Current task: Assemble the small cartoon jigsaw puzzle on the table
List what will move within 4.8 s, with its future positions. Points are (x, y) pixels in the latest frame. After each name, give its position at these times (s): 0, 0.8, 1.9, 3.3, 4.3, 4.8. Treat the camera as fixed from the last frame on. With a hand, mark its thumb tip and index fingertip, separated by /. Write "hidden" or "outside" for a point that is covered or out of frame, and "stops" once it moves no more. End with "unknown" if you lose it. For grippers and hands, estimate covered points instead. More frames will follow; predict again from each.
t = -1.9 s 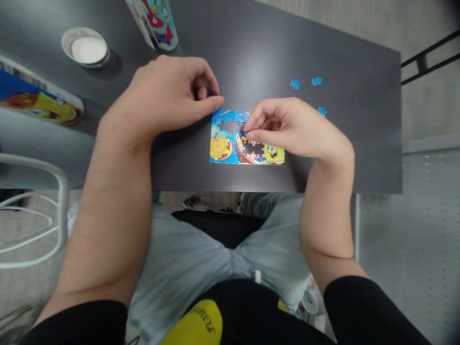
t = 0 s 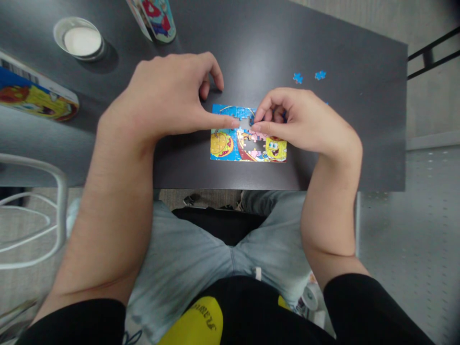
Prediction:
blue puzzle piece: hidden hidden (297, 98) (292, 104) (258, 118) (259, 117)
left hand: (235, 124)/(225, 95) (236, 127)/(227, 94) (219, 102)/(201, 92) (223, 104)/(207, 93) (230, 104)/(211, 93) (232, 104)/(211, 91)
right hand: (246, 134)/(258, 128) (250, 136)/(258, 129) (307, 122)/(318, 113) (291, 112)/(294, 104) (253, 125)/(260, 123) (256, 123)/(260, 123)

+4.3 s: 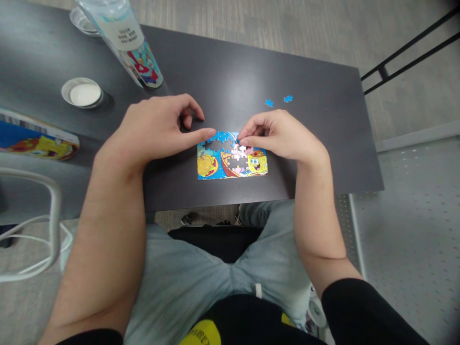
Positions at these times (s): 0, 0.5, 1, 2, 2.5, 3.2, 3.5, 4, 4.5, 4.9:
pink patterned puzzle piece: (291, 128) (291, 128) (291, 128) (291, 128) (291, 128) (286, 116) (261, 137) (244, 160) stops
right hand: (235, 147)/(241, 144) (237, 145)/(241, 144) (234, 144)/(244, 139) (280, 137)/(274, 128) (289, 129)/(285, 121) (277, 124)/(285, 117) (254, 145)/(254, 140) (245, 166)/(244, 162) (243, 166)/(246, 159) (244, 162)/(247, 158)

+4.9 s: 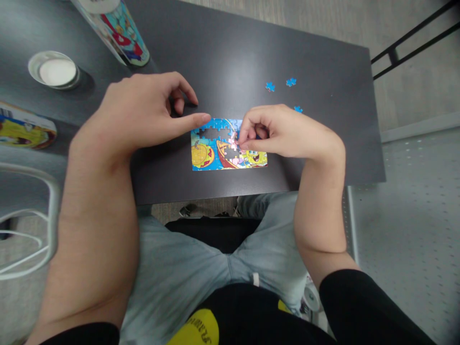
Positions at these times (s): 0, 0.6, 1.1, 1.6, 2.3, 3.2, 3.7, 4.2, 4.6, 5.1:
yellow and pink puzzle piece: (294, 107) (294, 107) (294, 107) (292, 104) (289, 103) (231, 146) (231, 151) (229, 153) (227, 147) (227, 145)
left hand: (205, 117)/(192, 104) (203, 114)/(185, 106) (201, 114)/(183, 106) (201, 115)/(184, 107) (204, 116)/(188, 107) (208, 117)/(191, 104) (207, 116)/(192, 104) (204, 118)/(192, 104) stops
right hand: (241, 152)/(245, 148) (293, 119)/(297, 109) (290, 113)/(281, 112) (285, 116)/(278, 112) (274, 120)/(278, 115) (234, 154)/(238, 147) (236, 160)/(236, 152) (240, 160)/(236, 153) (247, 148)/(236, 147) (238, 148)/(240, 141)

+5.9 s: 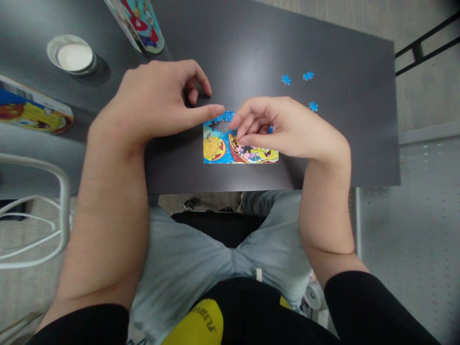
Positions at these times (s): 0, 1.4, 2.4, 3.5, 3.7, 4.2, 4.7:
pink puzzle piece: hidden (315, 118) (304, 115) (241, 142) (241, 142) (243, 141) hidden
left hand: (218, 110)/(206, 97) (220, 119)/(211, 95) (218, 106)/(198, 96) (216, 110)/(205, 96) stops
right hand: (240, 150)/(233, 137) (290, 101)/(296, 97) (300, 123)/(309, 117) (248, 149)/(243, 152) (245, 148)/(243, 149) (246, 149)/(248, 148) (317, 100)/(320, 94)

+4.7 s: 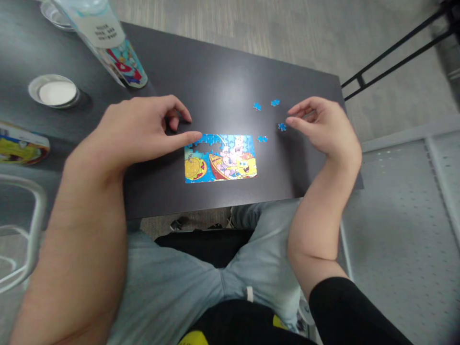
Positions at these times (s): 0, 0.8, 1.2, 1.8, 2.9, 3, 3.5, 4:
blue puzzle piece: (262, 139) (262, 139) (259, 142) (259, 141) (215, 146) (215, 146) hidden hidden
right hand: (285, 123)/(287, 118) (264, 141)/(265, 134) (258, 148)/(263, 145) (261, 146)/(263, 145) (215, 149)/(216, 147) (214, 151)/(215, 149) (220, 139)/(227, 134) (276, 128)/(279, 125)

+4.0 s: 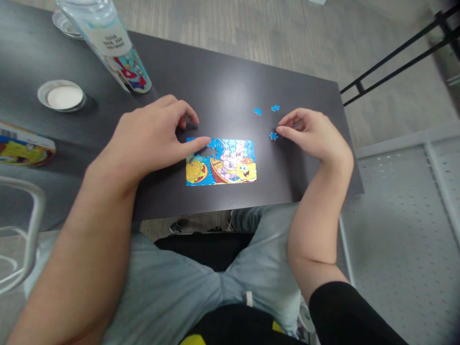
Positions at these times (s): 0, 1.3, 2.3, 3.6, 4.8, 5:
blue puzzle piece: (257, 111) (254, 117) (213, 150) hidden hidden hidden
blue puzzle piece: (273, 135) (273, 135) (273, 135) (273, 135) (200, 145) (198, 146)
left hand: (207, 140)/(194, 128) (212, 134)/(206, 130) (203, 140)/(204, 134) (215, 150)/(207, 136) (197, 135)/(194, 131) (198, 144)/(197, 135)
right hand: (275, 132)/(279, 129) (255, 121)/(256, 119) (216, 156)/(219, 144) (274, 135)/(277, 129) (200, 153)/(206, 146) (199, 153)/(204, 147)

